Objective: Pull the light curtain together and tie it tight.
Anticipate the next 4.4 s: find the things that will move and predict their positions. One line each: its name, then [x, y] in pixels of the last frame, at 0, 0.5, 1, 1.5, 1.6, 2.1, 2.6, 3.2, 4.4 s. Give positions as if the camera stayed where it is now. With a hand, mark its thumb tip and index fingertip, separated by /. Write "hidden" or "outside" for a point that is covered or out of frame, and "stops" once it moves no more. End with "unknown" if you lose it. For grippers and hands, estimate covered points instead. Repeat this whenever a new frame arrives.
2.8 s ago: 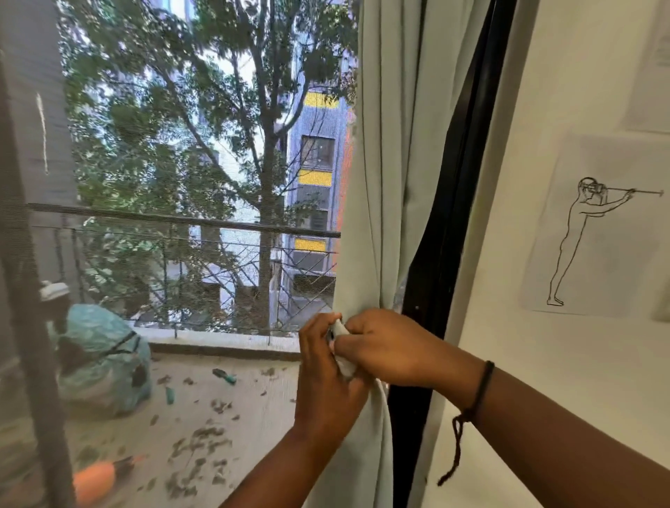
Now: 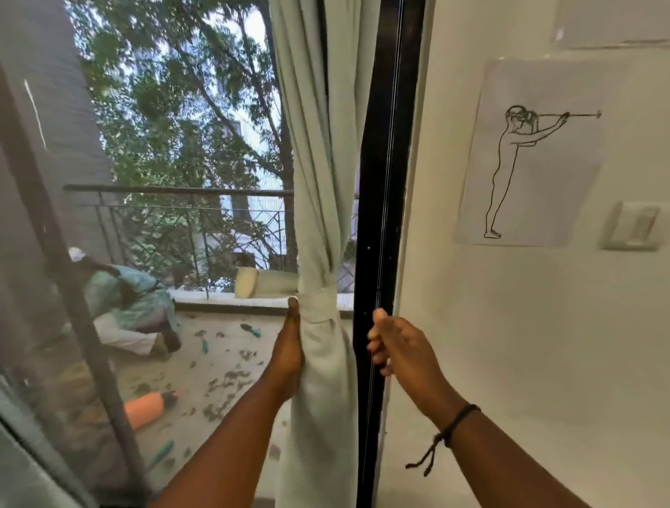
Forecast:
light green curtain: [322, 272] [312, 280] [300, 312] [287, 293] [285, 287] [270, 280] [290, 286] [311, 218] [286, 241]
left hand: [293, 297]/[322, 310] [325, 374]/[311, 351] [236, 323]/[238, 339] [254, 312]/[262, 312] [251, 312]/[258, 308] [231, 297]/[220, 291] [240, 310]/[250, 308] [262, 191]/[282, 211] [280, 243]/[278, 240]
right hand: [368, 314]/[366, 338] [307, 385]/[309, 377] [377, 349]/[383, 343] [293, 350]/[299, 335] [297, 348]/[287, 341] [248, 343]/[256, 332] [311, 316]/[323, 329] [318, 205]/[329, 203] [286, 253]/[307, 245]

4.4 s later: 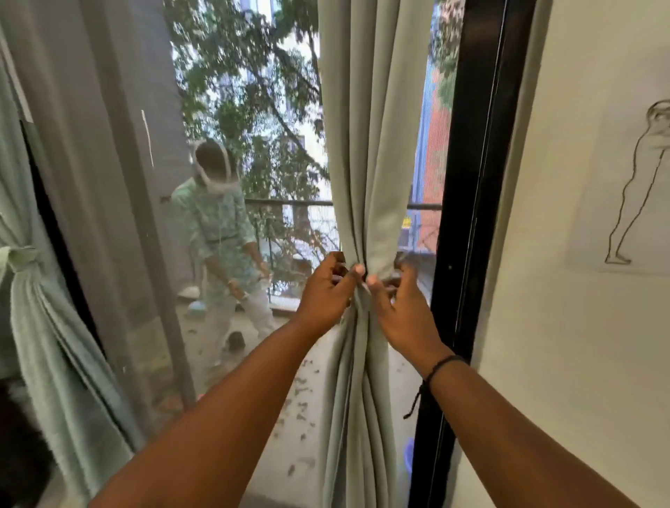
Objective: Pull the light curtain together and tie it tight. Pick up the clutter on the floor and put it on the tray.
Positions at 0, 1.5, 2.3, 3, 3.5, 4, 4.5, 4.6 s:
light green curtain: [366, 262] outside stops
left hand: [360, 264]/[358, 260] outside outside outside outside outside outside outside
right hand: [368, 276]/[387, 266] outside outside outside outside outside outside unknown

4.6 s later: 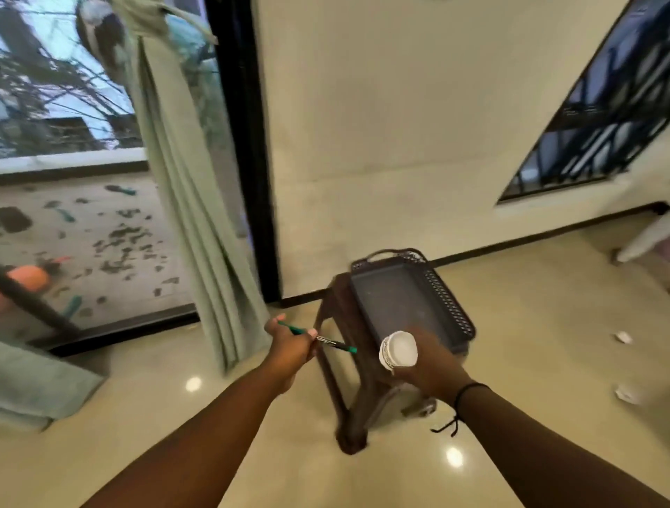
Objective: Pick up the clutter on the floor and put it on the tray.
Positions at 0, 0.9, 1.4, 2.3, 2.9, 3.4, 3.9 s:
green and black pen: [318, 338] [419, 306] [417, 318] hidden hidden hidden hidden
white paper cups: [398, 351] [465, 306] [446, 322] hidden hidden hidden hidden
left hand: [311, 335]/[289, 317] [419, 297]/[419, 298] [420, 317]/[412, 317] [344, 369]/[329, 376] outside outside outside
right hand: [391, 372]/[404, 326] [465, 317]/[459, 292] [447, 332]/[437, 308] [387, 338]/[364, 313] [82, 480]/[54, 453] outside outside

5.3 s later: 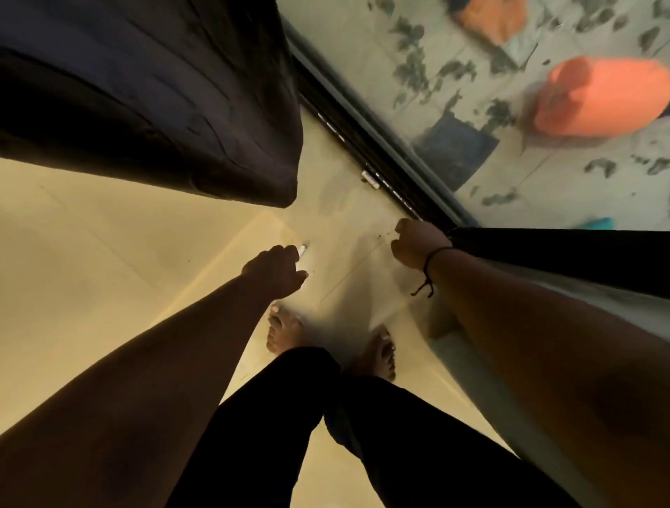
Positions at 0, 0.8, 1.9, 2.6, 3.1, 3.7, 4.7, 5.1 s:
small white battery: [303, 249] [300, 251] outside hidden hidden hidden outside outside
small white battery: [371, 179] [355, 185] outside hidden hidden outside outside outside
left hand: [307, 270]/[294, 256] [302, 253]/[289, 250] outside unknown
right hand: [396, 240]/[397, 230] [369, 193]/[366, 188] outside unknown

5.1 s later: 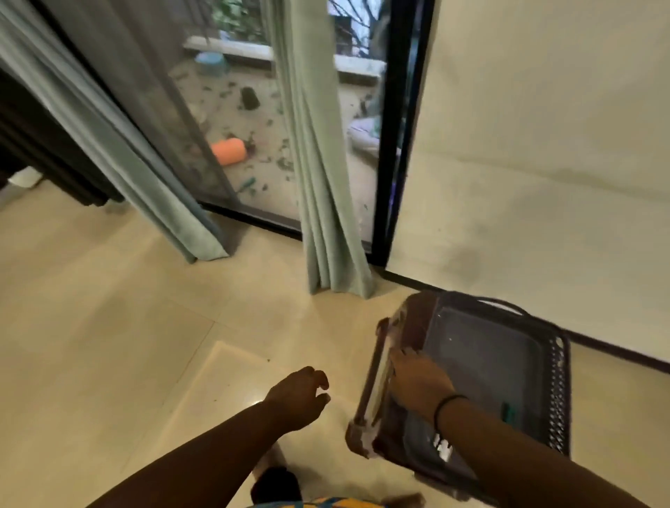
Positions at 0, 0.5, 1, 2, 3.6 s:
left hand: [330, 392]/[327, 382] [104, 321]/[106, 313] [10, 243]/[10, 245] outside outside
right hand: [397, 376]/[392, 351] [194, 299]/[204, 285] [75, 217]/[81, 209] outside [4, 127]/[18, 133]

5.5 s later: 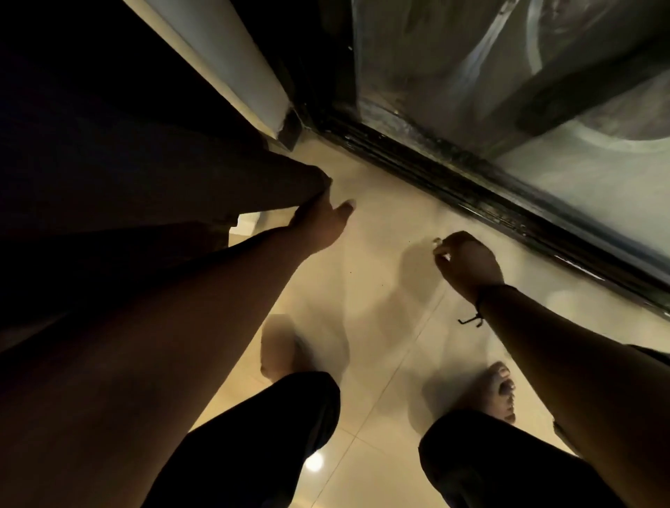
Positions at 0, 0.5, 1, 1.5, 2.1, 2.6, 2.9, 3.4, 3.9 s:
small white battery: [438, 245] [374, 255] hidden hidden hidden hidden hidden hidden hidden
small white battery: hidden hidden [330, 238] [359, 380] hidden hidden hidden hidden hidden
right hand: [439, 254]/[439, 253] [374, 264]/[364, 264] [411, 288]/[397, 287] [497, 457]/[447, 405] unknown

